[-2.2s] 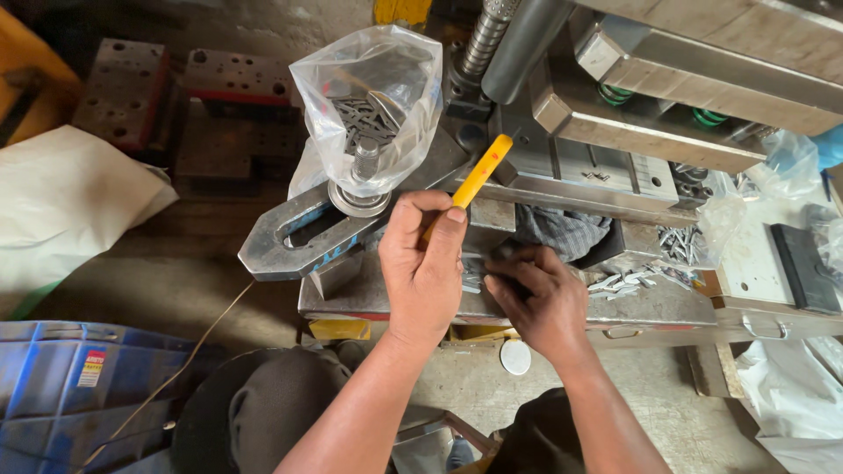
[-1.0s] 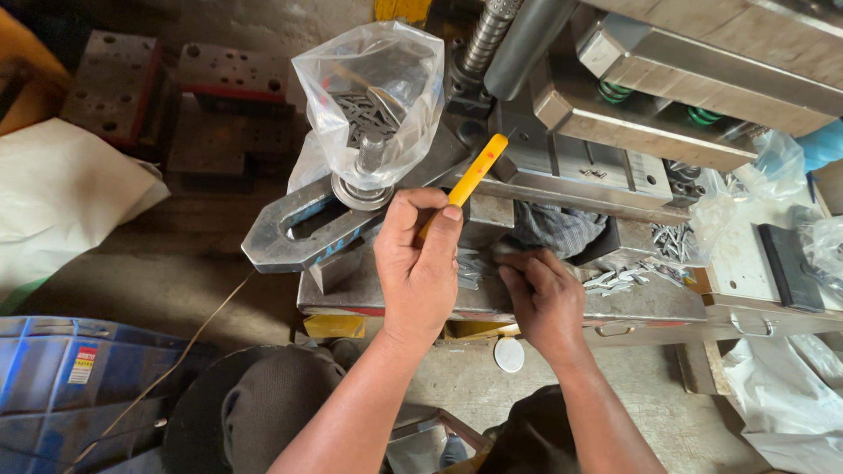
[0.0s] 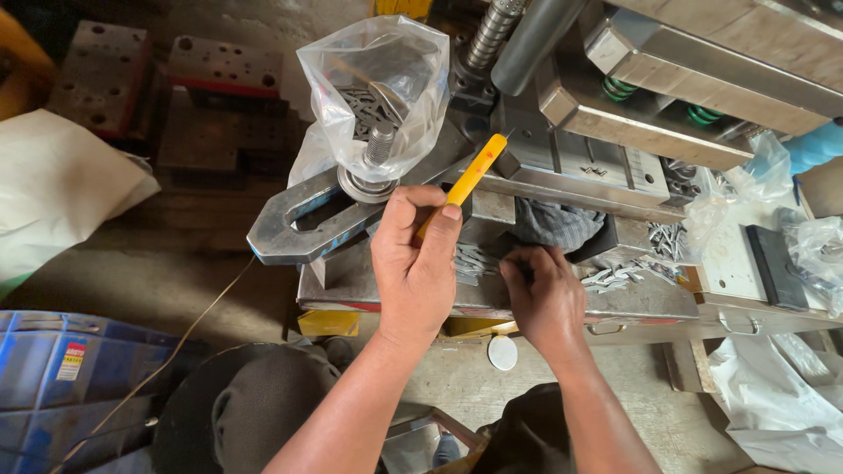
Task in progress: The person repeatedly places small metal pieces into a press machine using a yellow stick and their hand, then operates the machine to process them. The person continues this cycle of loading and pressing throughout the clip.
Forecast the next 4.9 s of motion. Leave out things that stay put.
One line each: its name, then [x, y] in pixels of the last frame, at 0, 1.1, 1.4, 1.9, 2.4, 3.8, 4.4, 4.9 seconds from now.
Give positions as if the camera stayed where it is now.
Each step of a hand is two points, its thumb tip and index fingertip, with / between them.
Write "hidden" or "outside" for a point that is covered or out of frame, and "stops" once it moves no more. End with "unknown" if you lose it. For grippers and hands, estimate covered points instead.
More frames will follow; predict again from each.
left hand: [452, 210]/[447, 210] [451, 207]/[450, 209] [453, 209]/[451, 208] [463, 210]/[461, 211] [462, 208]/[459, 209] [467, 205]/[464, 206] [450, 215]/[445, 216] [457, 206]/[451, 203]
right hand: [505, 265]/[514, 260] [591, 218]/[595, 195] [550, 174]/[576, 128] [546, 166]/[576, 143] [545, 164]/[575, 130] [540, 190]/[574, 130] [520, 275]/[516, 263] [535, 274]/[528, 255]

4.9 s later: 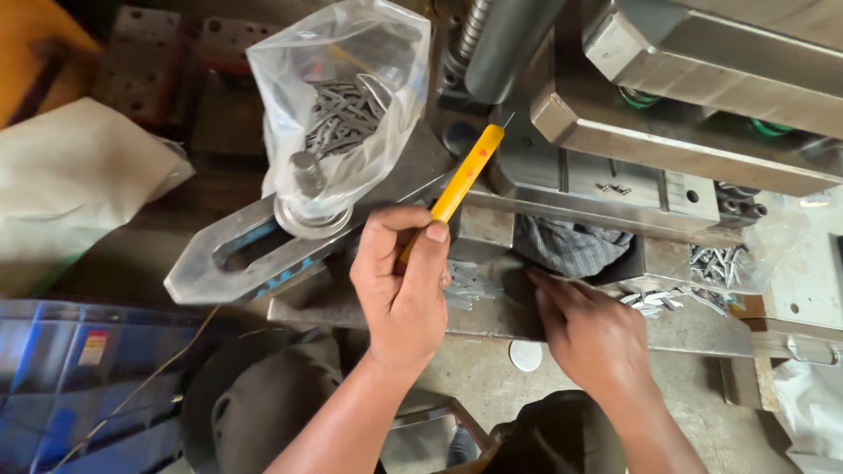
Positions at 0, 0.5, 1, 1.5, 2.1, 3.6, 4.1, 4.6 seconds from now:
yellow stick tool: [457, 187] [464, 187] [443, 186] [384, 230] [365, 306] hidden hidden hidden
left hand: [436, 230]/[429, 226] [438, 234]/[431, 227] [416, 236]/[409, 230] [375, 283]/[371, 281] [361, 353]/[356, 337] unknown
right hand: [544, 297]/[538, 274] [542, 324]/[554, 299] [560, 320]/[566, 316] [552, 323]/[565, 327] [554, 322]/[568, 326] [531, 332]/[560, 346] unknown

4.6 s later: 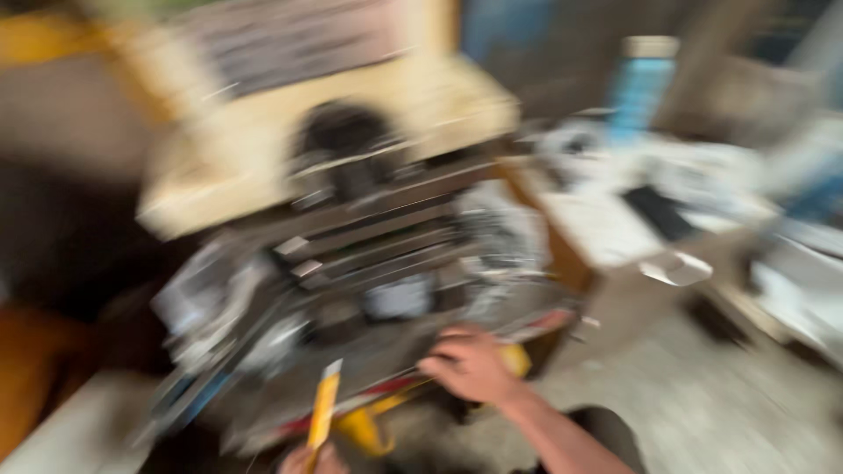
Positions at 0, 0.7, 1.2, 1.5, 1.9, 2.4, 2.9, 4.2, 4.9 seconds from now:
yellow stick tool: hidden [310, 282] [320, 279] [331, 339] [330, 356] [319, 345] [321, 348] [321, 273] [330, 302]
right hand: [418, 369]/[431, 363] [430, 366]/[436, 357] [434, 366]/[440, 359] [425, 345]/[426, 334] [339, 295]/[334, 238] [261, 296]/[253, 286] [347, 288]/[345, 252] [349, 288]/[367, 245] [357, 287]/[348, 243]

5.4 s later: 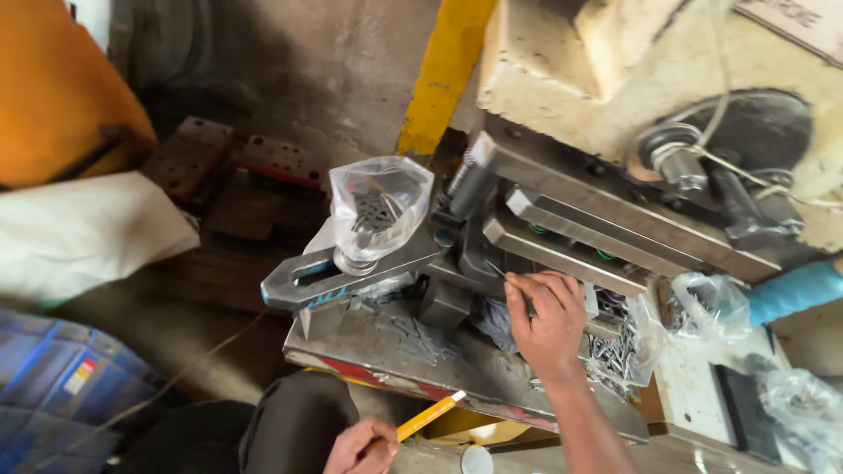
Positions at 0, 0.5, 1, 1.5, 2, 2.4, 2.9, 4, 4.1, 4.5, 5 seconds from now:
yellow stick tool: [421, 420] [426, 424] [427, 423] [405, 400] [381, 384] [389, 382] [391, 383] [397, 382] stops
small flat metal strip: hidden hidden hidden hidden hidden hidden hidden [511, 361] [528, 318] hidden hidden
left hand: [400, 441]/[395, 444] [404, 445]/[400, 448] [402, 448]/[397, 449] [376, 422]/[374, 422] [362, 421]/[365, 400] [371, 417]/[373, 399] [375, 417]/[377, 399] [379, 415]/[384, 398] [381, 414]/[384, 397] [379, 414]/[382, 397] [381, 416]/[388, 400]
right hand: [506, 285]/[508, 277] [488, 289]/[505, 262] [485, 283]/[515, 227] [481, 285]/[513, 230] [511, 353]/[517, 339] [500, 394]/[508, 377] [488, 402]/[499, 381] [524, 381]/[522, 368] [530, 353]/[533, 330] [496, 276]/[525, 246] [492, 274]/[526, 233]

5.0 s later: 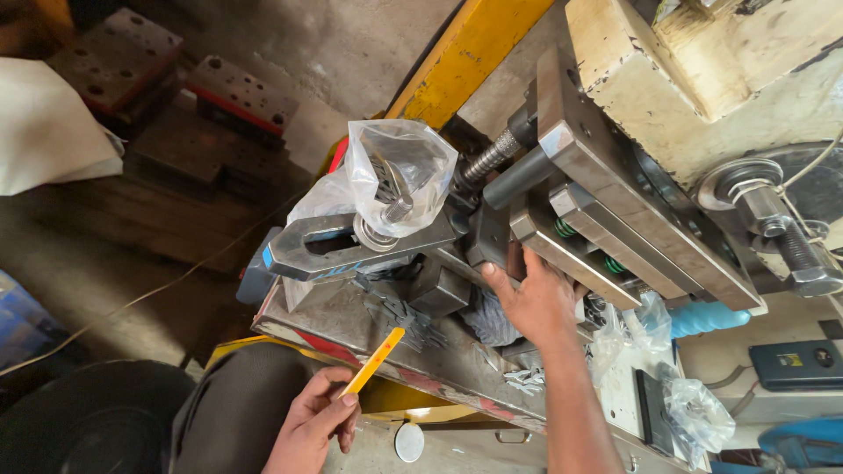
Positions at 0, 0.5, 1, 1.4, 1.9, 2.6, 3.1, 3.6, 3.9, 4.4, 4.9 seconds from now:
yellow stick tool: [373, 363] [375, 363] [375, 364] [374, 366] [353, 370] [513, 286] [458, 308] [388, 305] [388, 308] [389, 309] [415, 308]
left hand: [350, 398]/[356, 381] [351, 397]/[358, 382] [351, 398]/[357, 386] [351, 400]/[355, 385] [346, 393]/[345, 369] [500, 297]/[503, 290] [427, 333]/[434, 325] [363, 321]/[371, 308] [361, 324]/[369, 310] [370, 319]/[381, 302] [383, 324]/[395, 313]
right hand: [489, 269]/[526, 234] [502, 278]/[527, 242] [503, 283]/[543, 238] [489, 290]/[539, 245] [484, 294]/[514, 254] [476, 398]/[484, 378] [502, 397]/[510, 379] [525, 313]/[564, 278] [544, 316]/[569, 302] [662, 418]/[678, 418] [527, 396]/[529, 383]

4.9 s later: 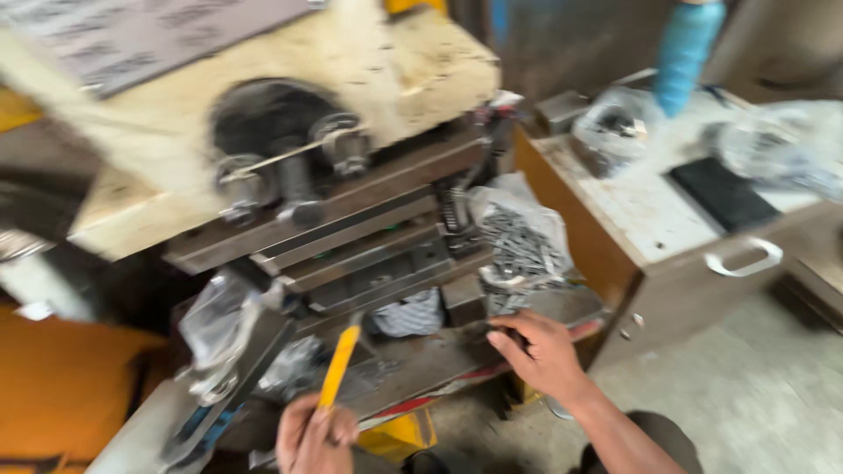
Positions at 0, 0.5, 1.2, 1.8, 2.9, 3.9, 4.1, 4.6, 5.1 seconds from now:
yellow stick tool: [336, 369] [353, 286] [352, 283] [336, 375] [345, 377] stops
left hand: [316, 405]/[317, 390] [341, 297]/[343, 291] [346, 284]/[346, 285] [325, 410]/[324, 404] [332, 417]/[336, 408] [335, 416]/[339, 408] [334, 415]/[338, 407] [333, 417]/[338, 410] [330, 425]/[336, 416]
right hand: [495, 336]/[495, 322] [491, 340]/[494, 323] [488, 342]/[492, 325] [468, 336]/[468, 307] [428, 270]/[426, 254] [400, 265]/[415, 220] [397, 270]/[416, 221] [398, 269]/[408, 215] [406, 288]/[405, 239]

